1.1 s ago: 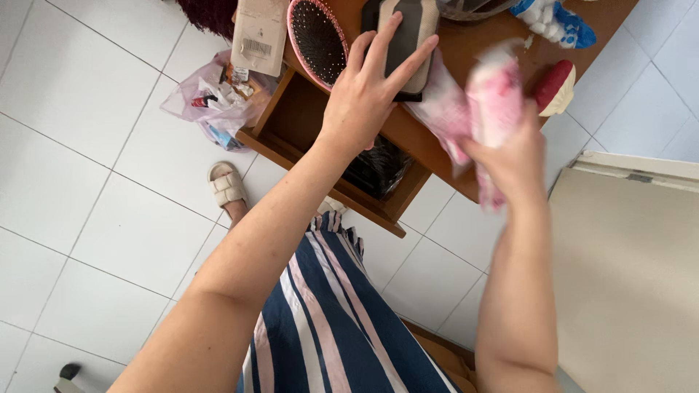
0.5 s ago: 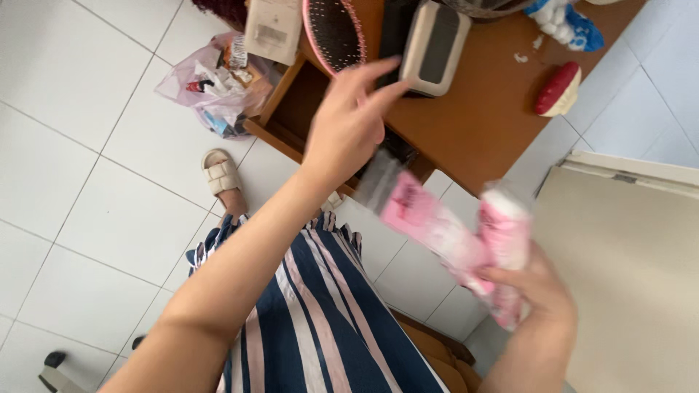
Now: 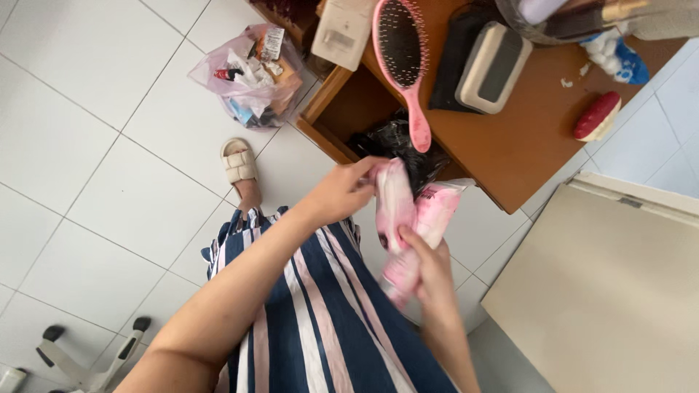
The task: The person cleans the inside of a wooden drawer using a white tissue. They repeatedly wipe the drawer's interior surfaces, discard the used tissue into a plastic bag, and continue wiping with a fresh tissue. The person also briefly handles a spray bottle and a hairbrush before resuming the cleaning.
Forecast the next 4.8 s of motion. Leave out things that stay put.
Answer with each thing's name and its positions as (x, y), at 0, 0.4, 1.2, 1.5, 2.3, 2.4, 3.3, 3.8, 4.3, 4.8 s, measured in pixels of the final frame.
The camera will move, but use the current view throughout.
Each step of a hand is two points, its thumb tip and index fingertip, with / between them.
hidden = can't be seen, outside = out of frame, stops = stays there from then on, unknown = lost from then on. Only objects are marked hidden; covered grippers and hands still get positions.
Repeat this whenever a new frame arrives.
pink and white plastic packets: (413, 227) (369, 193) (365, 124) (369, 118) (382, 98) stops
flat cardboard package with barcode: (344, 27) (344, 27) (344, 27) (344, 27) (344, 27) (336, 11) (368, 143) (458, 149) (482, 101) (459, 106)
left hand: (371, 188)/(383, 165) (376, 170)/(350, 130) (351, 85)/(351, 75) (343, 99)/(354, 77) (295, 36)/(289, 39) (312, 21)/(298, 27) (346, 152)/(336, 143) (376, 168)/(370, 161) (362, 179)/(362, 179) (367, 181)/(366, 181)
right hand: (405, 232)/(408, 218) (366, 180)/(361, 181) (389, 101)/(379, 101) (370, 88)/(372, 90) (352, 131)/(347, 121) (350, 118)/(346, 110) (373, 164)/(373, 153) (444, 168)/(442, 163) (473, 110)/(480, 107) (461, 121)/(467, 119)

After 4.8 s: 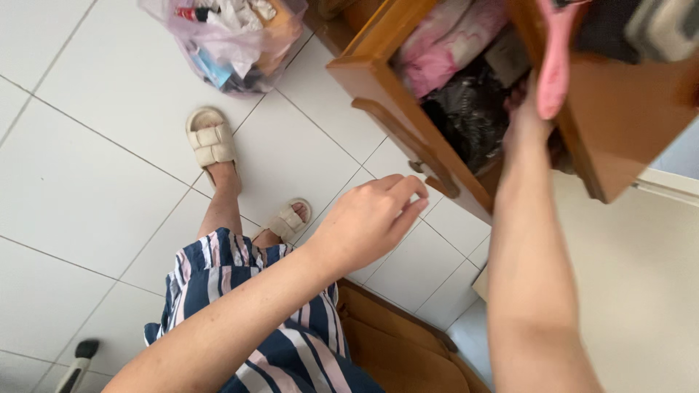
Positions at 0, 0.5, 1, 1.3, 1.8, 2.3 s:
pink hairbrush: (559, 27) (559, 27) outside (563, 48) outside outside
left hand: (421, 204)/(416, 200) (447, 210)/(441, 204) (338, 172)/(348, 186) (307, 134)/(320, 142) outside unknown
right hand: (520, 80)/(526, 77) outside (548, 99)/(611, 61) (540, 132)/(557, 128) (320, 72)/(338, 51) outside

